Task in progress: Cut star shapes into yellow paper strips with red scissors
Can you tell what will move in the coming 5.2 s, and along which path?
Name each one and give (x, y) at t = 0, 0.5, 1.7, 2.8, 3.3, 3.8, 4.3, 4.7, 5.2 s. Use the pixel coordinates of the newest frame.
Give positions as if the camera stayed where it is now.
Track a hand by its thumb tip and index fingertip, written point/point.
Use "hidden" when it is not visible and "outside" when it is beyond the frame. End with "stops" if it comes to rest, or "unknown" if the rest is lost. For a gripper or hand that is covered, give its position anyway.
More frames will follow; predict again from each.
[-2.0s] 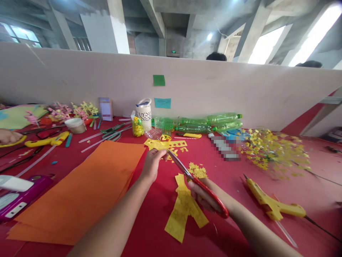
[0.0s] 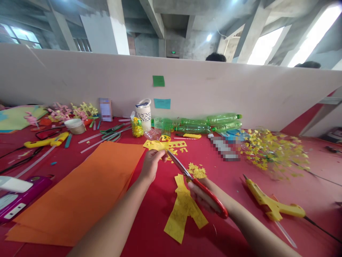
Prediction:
yellow paper strip with star cutouts: (155, 146) (158, 150) (157, 148) (157, 149) (158, 147) (160, 143) (161, 142) (162, 142) (166, 140)

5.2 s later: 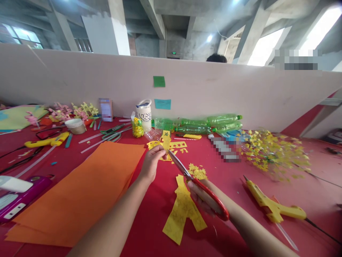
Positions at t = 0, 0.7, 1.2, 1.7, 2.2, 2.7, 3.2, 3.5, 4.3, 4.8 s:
yellow paper strip with star cutouts: (166, 141) (167, 141) (167, 142) (166, 141) (164, 142) (163, 142) (166, 142) (169, 142) (175, 146) (177, 150)

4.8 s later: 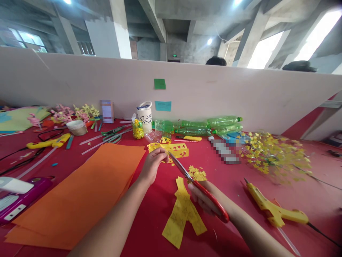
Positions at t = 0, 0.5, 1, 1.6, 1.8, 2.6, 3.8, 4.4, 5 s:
red-handled scissors: (193, 181) (193, 182) (194, 182) (194, 183) (195, 183) (193, 181) (192, 181) (209, 168) (212, 164)
yellow paper strip with star cutouts: (177, 152) (177, 155) (176, 154) (176, 156) (176, 156) (175, 148) (173, 145) (191, 173) (198, 173)
left hand: (166, 154)/(166, 157) (165, 155)/(166, 156) (166, 155)/(166, 156) (165, 156)/(166, 157) (165, 156)/(166, 158) (167, 155)/(168, 159) (168, 156)/(167, 162) (178, 166)/(177, 171) (187, 171)/(185, 177)
right hand: (187, 182)/(197, 201) (187, 185)/(198, 202) (187, 185)/(198, 203) (188, 185)/(200, 202) (188, 185)/(201, 201) (186, 183)/(198, 200) (184, 185)/(200, 198) (196, 173)/(202, 178) (201, 172)/(207, 176)

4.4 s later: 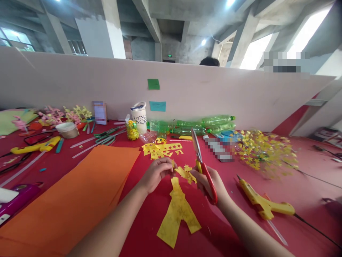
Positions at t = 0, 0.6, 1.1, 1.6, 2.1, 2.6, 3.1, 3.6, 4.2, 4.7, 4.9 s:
red-handled scissors: (203, 167) (205, 162) (200, 165) (192, 169) (191, 174) (189, 180) stops
yellow paper strip with star cutouts: (185, 173) (192, 172) (189, 171) (184, 176) (166, 156) (163, 155) stops
left hand: (172, 165)/(171, 171) (182, 171)/(180, 177) (186, 171)/(187, 171) (185, 172)/(185, 173) (168, 156)/(165, 158) (164, 154)/(161, 155) stops
right hand: (190, 172)/(196, 177) (195, 171)/(200, 175) (194, 173)/(198, 175) (190, 180)/(193, 182) (184, 181)/(197, 187) (182, 187)/(195, 193) (183, 184)/(191, 193) (182, 186)/(193, 195) (180, 184)/(192, 196) stops

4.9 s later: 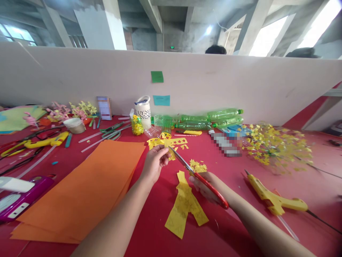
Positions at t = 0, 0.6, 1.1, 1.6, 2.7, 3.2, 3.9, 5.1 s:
yellow paper strip with star cutouts: (169, 150) (169, 151) (172, 150) (172, 149) (171, 151) (166, 142) stops

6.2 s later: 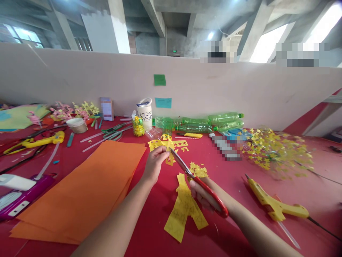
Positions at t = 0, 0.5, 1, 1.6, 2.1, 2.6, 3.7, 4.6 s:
yellow paper strip with star cutouts: (169, 153) (171, 154) (171, 154) (169, 147) (163, 146) (159, 144) stops
left hand: (169, 152)/(168, 158) (171, 153)/(169, 159) (171, 153)/(169, 159) (164, 148)/(163, 148) (171, 149)/(172, 157) (165, 148)/(166, 155) (168, 150)/(168, 157) (165, 149)/(163, 157)

